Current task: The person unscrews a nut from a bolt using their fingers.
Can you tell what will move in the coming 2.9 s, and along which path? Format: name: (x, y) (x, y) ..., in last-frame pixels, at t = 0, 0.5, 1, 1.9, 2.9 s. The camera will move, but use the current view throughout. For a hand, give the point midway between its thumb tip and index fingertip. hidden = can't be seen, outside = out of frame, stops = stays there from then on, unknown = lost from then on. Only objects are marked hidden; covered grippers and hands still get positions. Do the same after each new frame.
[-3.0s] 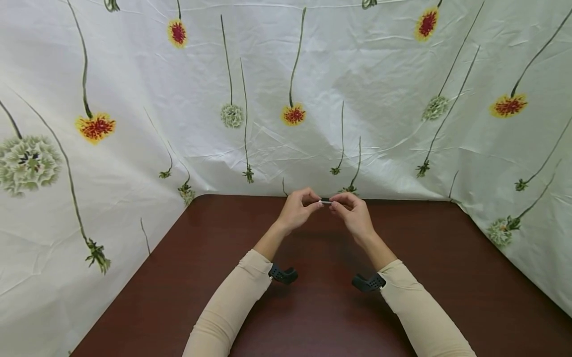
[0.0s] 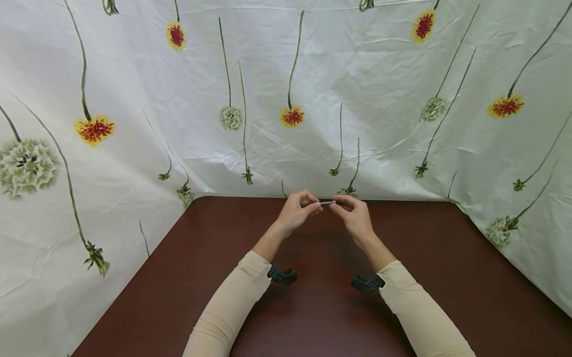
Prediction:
silver metal bolt: (324, 203) (324, 204) (324, 204) (321, 211) (316, 234)
small metal nut: (333, 202) (332, 204) (334, 204) (339, 210) (341, 236)
left hand: (309, 204) (309, 204) (308, 204) (304, 212) (301, 233)
right hand: (319, 202) (320, 201) (318, 203) (325, 210) (328, 233)

